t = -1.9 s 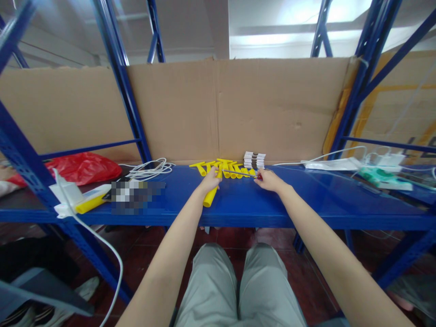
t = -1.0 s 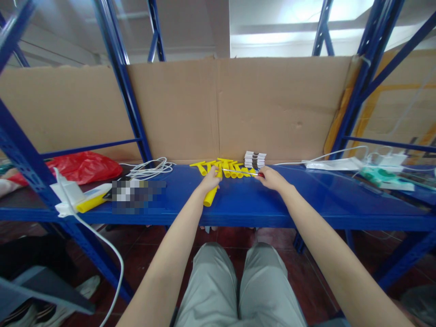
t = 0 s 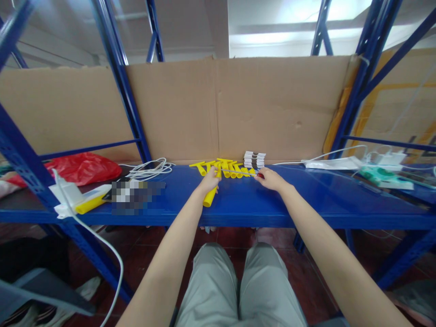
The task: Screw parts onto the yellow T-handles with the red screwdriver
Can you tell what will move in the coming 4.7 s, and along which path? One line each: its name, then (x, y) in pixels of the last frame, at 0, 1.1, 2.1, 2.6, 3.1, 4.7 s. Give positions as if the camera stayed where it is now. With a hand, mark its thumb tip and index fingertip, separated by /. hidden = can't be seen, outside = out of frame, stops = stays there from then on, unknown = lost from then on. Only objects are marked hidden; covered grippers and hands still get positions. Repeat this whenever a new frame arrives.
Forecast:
yellow T-handle: (213, 189) (213, 189) (217, 191) (221, 191) stops
left hand: (220, 179)/(220, 169) (221, 178)/(221, 168) (228, 179)/(228, 169) (233, 183)/(233, 172) (236, 184)/(240, 173) (232, 181)/(232, 170)
right hand: (254, 176)/(258, 178) (256, 183)/(256, 183) (249, 175)/(248, 174) (241, 178)/(239, 177) (241, 176)/(239, 176) (270, 170)/(270, 171)

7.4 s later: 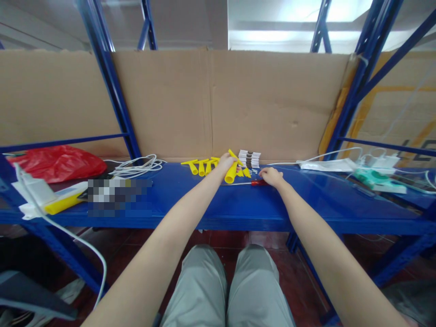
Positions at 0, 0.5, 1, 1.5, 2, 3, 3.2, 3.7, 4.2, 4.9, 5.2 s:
yellow T-handle: (232, 169) (225, 166) (222, 181) stops
left hand: (237, 161)/(237, 156) (221, 171)/(234, 162) (226, 181)/(240, 177) (227, 182)/(240, 178) (227, 182)/(241, 177) (227, 180)/(239, 175) stops
right hand: (263, 173)/(257, 176) (257, 175)/(253, 181) (257, 172)/(254, 177) (254, 172)/(251, 175) unknown

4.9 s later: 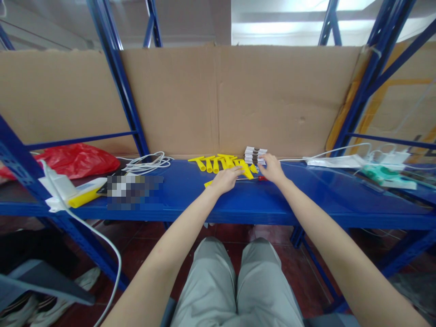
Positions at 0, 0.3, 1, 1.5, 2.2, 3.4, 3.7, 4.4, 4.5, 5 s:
right hand: (260, 163)/(257, 157) (253, 171)/(243, 162) (252, 170)/(242, 165) (253, 170)/(242, 164) (254, 172)/(244, 166) (265, 162)/(262, 164) (260, 167)/(257, 163) (255, 169)/(253, 171) (255, 168)/(253, 170) (251, 167)/(249, 167)

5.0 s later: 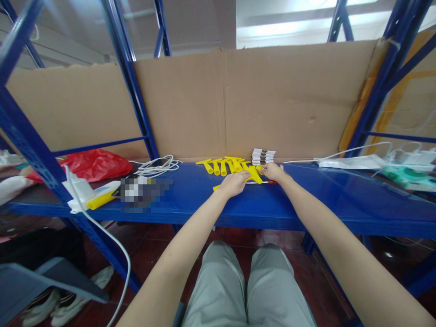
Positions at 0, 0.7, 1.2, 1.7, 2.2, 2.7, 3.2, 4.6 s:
yellow T-handle: (236, 182) (231, 178) (238, 175) (252, 167) (250, 157) (204, 155) (203, 167) (196, 173)
left hand: (245, 180)/(252, 176) (239, 174)/(243, 166) (239, 178)/(247, 166) (246, 177)/(249, 164) (240, 168)/(239, 157) (204, 163)/(198, 158) (206, 172)/(206, 168) (207, 175)/(205, 169)
right hand: (260, 170)/(258, 170) (247, 175)/(246, 171) (253, 167)/(251, 166) (271, 156)/(268, 153) (276, 156)/(273, 150) (271, 164)/(266, 163) (270, 166)/(265, 167) (283, 167)/(282, 161)

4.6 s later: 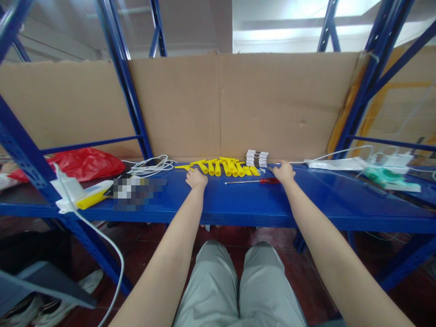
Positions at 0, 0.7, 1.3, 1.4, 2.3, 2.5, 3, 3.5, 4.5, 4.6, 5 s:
yellow T-handle: (190, 173) (191, 171) (190, 160) (198, 155) (245, 161) (245, 165) (249, 169) (250, 169) (227, 181) stops
red screwdriver: (256, 181) (256, 181) (256, 181) (256, 181) (256, 181) (256, 181) (256, 181) (256, 181) (257, 181) (258, 181) (283, 181)
left hand: (202, 175)/(199, 169) (195, 175)/(195, 168) (193, 166)/(193, 159) (199, 163)/(199, 158) (226, 168)/(226, 164) (228, 170)/(229, 163) (194, 171)/(187, 160) (190, 167)/(183, 162) (231, 182)/(239, 174) (229, 182)/(237, 174) (234, 182)/(240, 174)
right hand: (275, 167)/(275, 162) (274, 168)/(273, 163) (274, 168)/(273, 163) (274, 168)/(272, 162) (262, 154)/(262, 153) (261, 157)/(261, 157) (267, 161)/(266, 158) (268, 160)/(266, 158) (256, 178)/(254, 179) (258, 180)/(256, 181) (284, 178)/(282, 176)

